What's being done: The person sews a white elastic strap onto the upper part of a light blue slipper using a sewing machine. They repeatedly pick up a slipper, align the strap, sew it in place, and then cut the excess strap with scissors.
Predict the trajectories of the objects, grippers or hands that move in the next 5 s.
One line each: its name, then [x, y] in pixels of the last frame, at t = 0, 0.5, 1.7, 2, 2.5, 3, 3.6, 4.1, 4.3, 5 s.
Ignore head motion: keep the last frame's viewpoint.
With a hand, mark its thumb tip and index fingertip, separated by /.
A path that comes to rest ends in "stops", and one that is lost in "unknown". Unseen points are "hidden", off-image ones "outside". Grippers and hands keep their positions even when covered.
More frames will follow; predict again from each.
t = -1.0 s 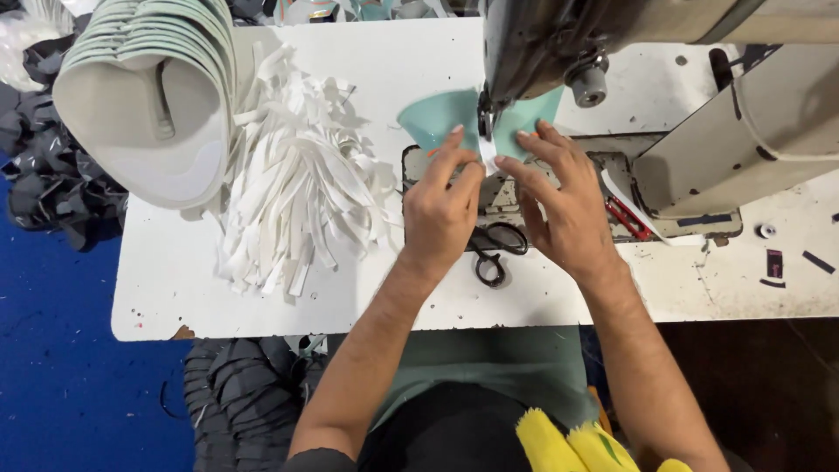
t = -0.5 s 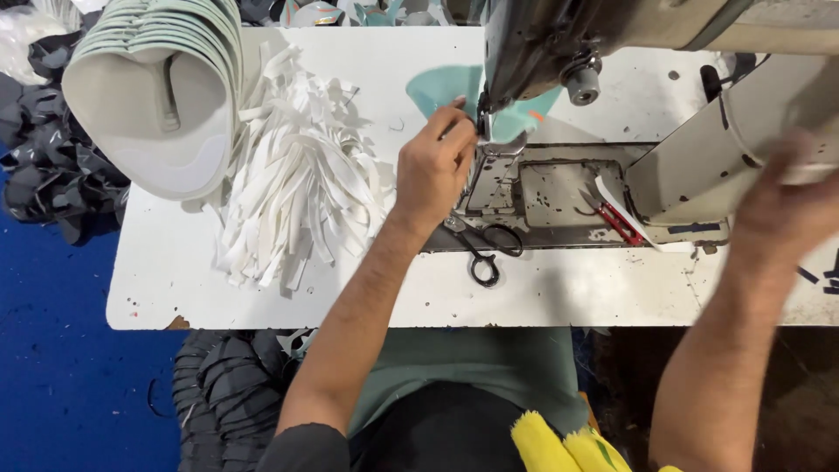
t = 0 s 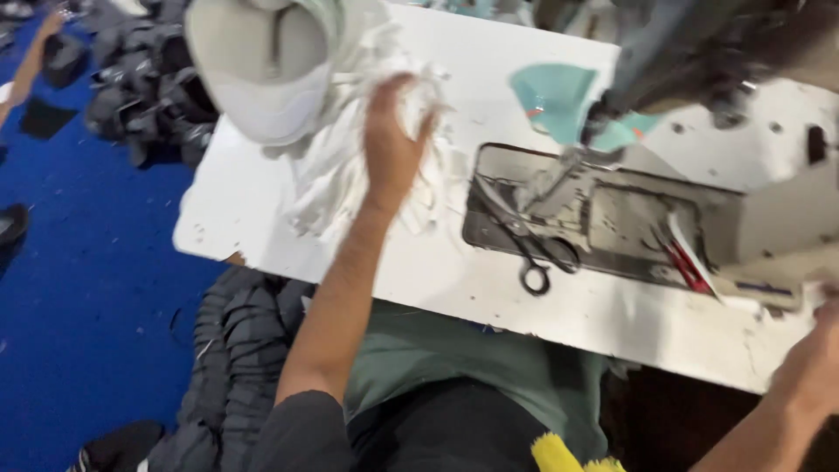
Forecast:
light blue slipper upper: [260, 68] [263, 91] [582, 345] [557, 364] [550, 340] [585, 338] [583, 342] [578, 336] [588, 331] [600, 230]
white elastic strap: hidden hidden hidden [362, 145] [428, 288] [549, 328] [551, 334] [552, 342] [557, 337] [564, 212]
left hand: [432, 113]/[405, 88] [266, 142]/[234, 140] [412, 149]/[401, 138] [366, 156]/[369, 143] [442, 287]/[430, 279] [551, 309]/[547, 304] [558, 311]/[552, 311] [568, 315]/[554, 296] [566, 307]/[551, 300] [572, 162]/[572, 163]
right hand: [805, 303]/[802, 293] [635, 302]/[625, 294] [655, 328]/[655, 308] [584, 338]/[585, 327] [578, 320]/[589, 300] [573, 325]/[566, 312] [568, 320]/[561, 321] [564, 327]/[567, 327] [580, 323]/[587, 306] [617, 194]/[612, 173]

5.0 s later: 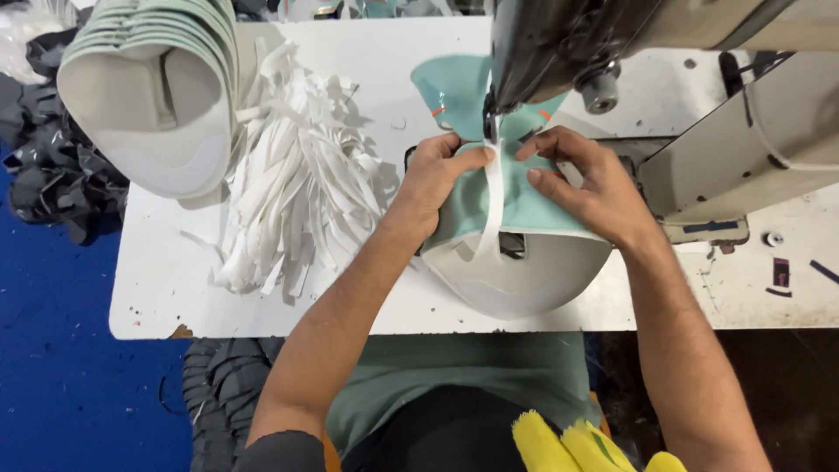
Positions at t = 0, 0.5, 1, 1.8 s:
light blue slipper upper: [515, 226] [517, 203] [512, 192] [518, 177]
white elastic strap: [493, 203] [496, 190] [493, 185] [507, 140]
left hand: [487, 153]/[490, 152] [496, 162]/[484, 129] [500, 155]/[472, 112] [501, 173]/[490, 155]
right hand: [533, 179]/[525, 157] [532, 152]/[523, 139] [535, 132]/[526, 115] [556, 120]/[552, 102]

